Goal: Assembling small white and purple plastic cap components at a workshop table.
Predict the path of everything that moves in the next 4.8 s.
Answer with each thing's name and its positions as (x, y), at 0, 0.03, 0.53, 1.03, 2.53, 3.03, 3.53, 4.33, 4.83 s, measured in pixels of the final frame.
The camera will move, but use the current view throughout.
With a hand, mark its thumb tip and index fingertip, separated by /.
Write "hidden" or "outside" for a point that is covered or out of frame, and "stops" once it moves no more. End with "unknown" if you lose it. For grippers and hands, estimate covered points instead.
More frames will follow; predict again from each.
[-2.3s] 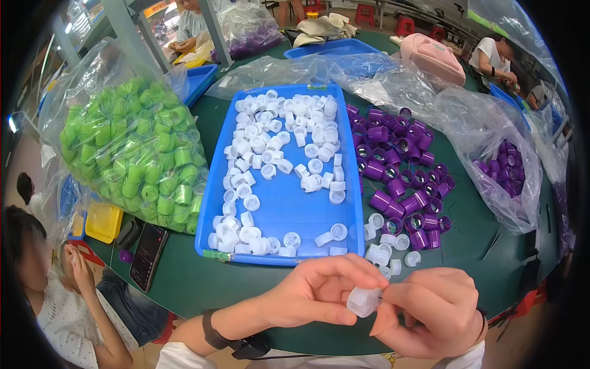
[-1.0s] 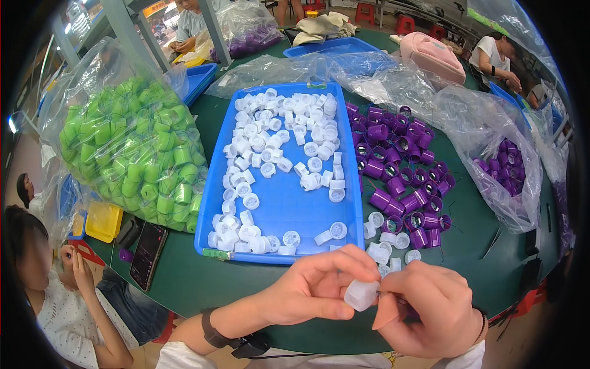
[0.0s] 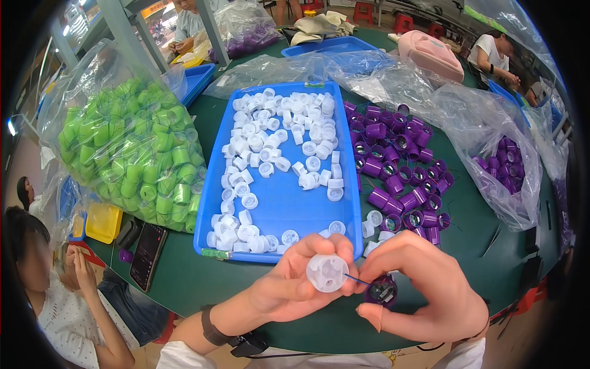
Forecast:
translucent white plastic insert: (327, 273) (327, 273) (325, 271) (327, 275) (348, 286) (352, 294) (357, 298) (358, 279) (364, 284)
purple cap housing with wires: (381, 290) (380, 290) (378, 295) (383, 304) (423, 306) (416, 304) (410, 306) (400, 291) (395, 290)
left hand: (301, 294)/(321, 241) (301, 295)/(321, 242) (297, 290)/(316, 238) (300, 295)/(323, 244) (324, 307)/(357, 265) (330, 317)/(363, 274) (335, 322)/(363, 283) (345, 305)/(363, 260) (351, 307)/(373, 268)
right hand: (369, 308)/(373, 278) (368, 310)/(371, 279) (370, 319)/(363, 270) (379, 305)/(363, 298) (400, 304)/(403, 300) (388, 304)/(392, 301) (384, 305)/(388, 303) (400, 250)/(392, 266) (396, 256)/(400, 268)

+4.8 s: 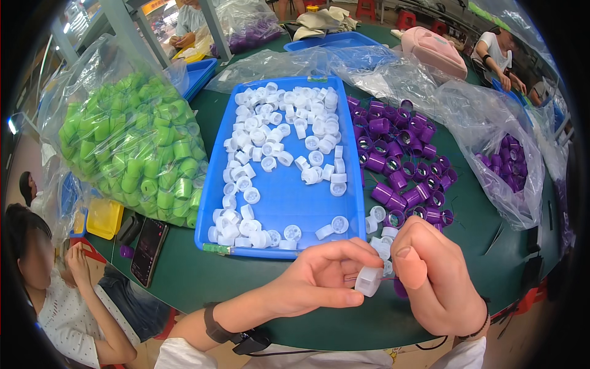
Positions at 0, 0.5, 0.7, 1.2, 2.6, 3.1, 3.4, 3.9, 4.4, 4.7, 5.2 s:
translucent white plastic insert: (369, 280) (362, 272) (362, 273) (369, 278) (392, 282) (389, 286) (385, 287) (384, 285) (380, 289) (382, 286) (379, 284)
purple cap housing with wires: (400, 287) (398, 292) (398, 295) (395, 295) (393, 269) (375, 276) stops
left hand: (355, 304)/(377, 264) (348, 298)/(371, 254) (345, 296)/(370, 253) (353, 302)/(378, 259) (369, 289)/(360, 225) (362, 300)/(381, 250) (354, 302)/(371, 252) (357, 300)/(368, 255) (354, 283)/(374, 254) (358, 276)/(375, 252) (358, 278)/(374, 252)
right hand: (402, 252)/(405, 265) (393, 262)/(398, 271) (392, 264)/(396, 278) (391, 264)/(391, 281) (422, 232)/(407, 248) (415, 231)/(403, 218) (412, 293)/(410, 251) (388, 294)/(400, 269) (389, 292)/(402, 278) (391, 286)/(402, 276) (390, 281)/(402, 272)

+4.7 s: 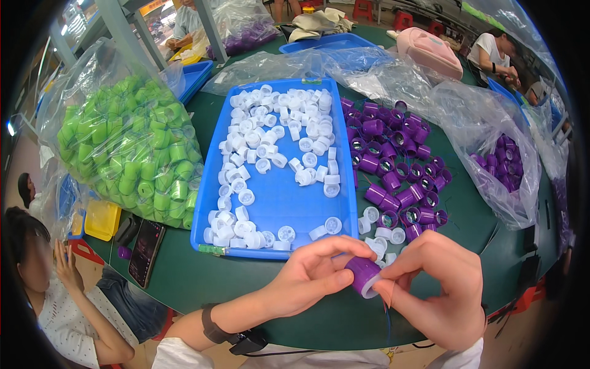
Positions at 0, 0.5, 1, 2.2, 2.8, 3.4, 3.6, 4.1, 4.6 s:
translucent white plastic insert: (372, 286) (370, 284) hidden (370, 282) hidden hidden hidden (363, 277) (364, 269)
left hand: (348, 276)/(366, 252) (349, 278)/(365, 253) (350, 281)/(366, 253) (347, 269)/(367, 253) (354, 278)/(368, 253) (348, 276)/(365, 253) (346, 279)/(365, 257) (341, 271)/(358, 249) (339, 264)/(354, 245)
right hand: (381, 287)/(392, 276) (381, 282)/(392, 272) (378, 285)/(359, 242) (376, 286)/(359, 239) (377, 285)/(358, 245) (371, 280)/(359, 248) (370, 287)/(356, 250) (381, 301)/(364, 262) (379, 282)/(383, 264)

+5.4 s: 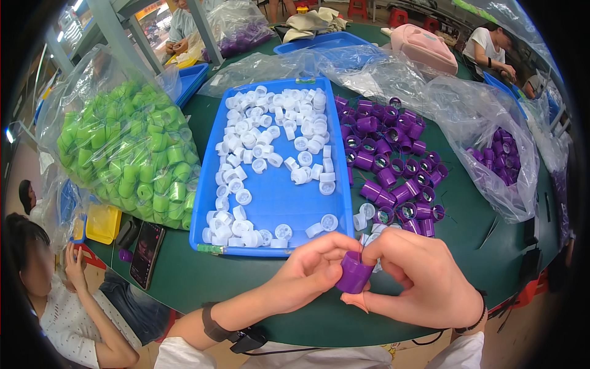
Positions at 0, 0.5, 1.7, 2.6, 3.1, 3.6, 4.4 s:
purple cap housing with wires: (354, 273) (352, 268) (351, 252) (457, 248) (528, 240) (539, 204) (496, 135)
left hand: (335, 266)/(361, 249) (333, 262)/(363, 250) (323, 250)/(346, 232) (333, 269)/(362, 258) (327, 267)/(353, 253) stops
right hand: (359, 296)/(372, 267) (358, 291)/(363, 272) (370, 259)/(374, 250) (471, 161)/(488, 221) (525, 156)/(529, 219) (546, 155)/(544, 209) (516, 128)/(517, 148)

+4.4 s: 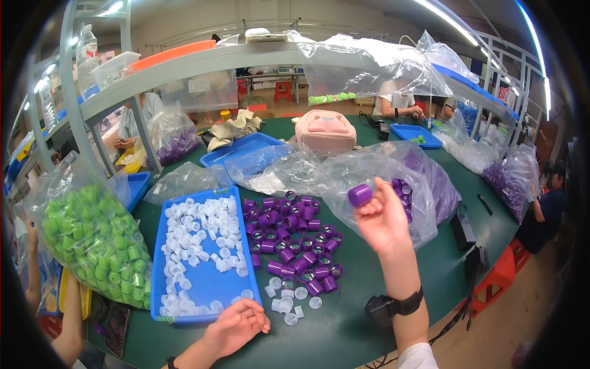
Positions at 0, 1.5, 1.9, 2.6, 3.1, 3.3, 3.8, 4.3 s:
left hand: (236, 317)/(258, 310) (254, 296)/(252, 295) (261, 288)/(256, 291) (259, 283)/(254, 283) (245, 275)/(240, 269) (275, 292)/(278, 279) (321, 348)/(318, 338) (166, 338)/(159, 331)
right hand: (381, 180)/(384, 195) (300, 294)/(300, 273) (305, 300)/(298, 269) unknown

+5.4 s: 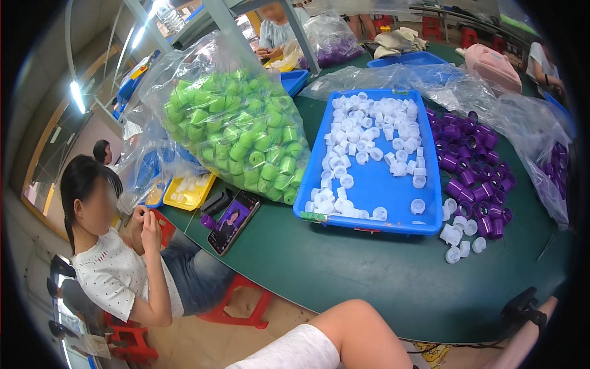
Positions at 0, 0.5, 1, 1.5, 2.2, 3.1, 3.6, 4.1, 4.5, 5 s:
small white plastic insert: hidden hidden hidden hidden hidden hidden (289, 262) (293, 262) (326, 272) (310, 279)
left hand: (159, 223)/(155, 213) (283, 332)/(261, 328) outside unknown
right hand: (451, 368)/outside outside outside outside (449, 326)/(452, 316) (441, 337)/(449, 324) (444, 334)/(454, 322) (455, 318)/(459, 317) (457, 303)/(464, 304) (455, 309)/(462, 308)

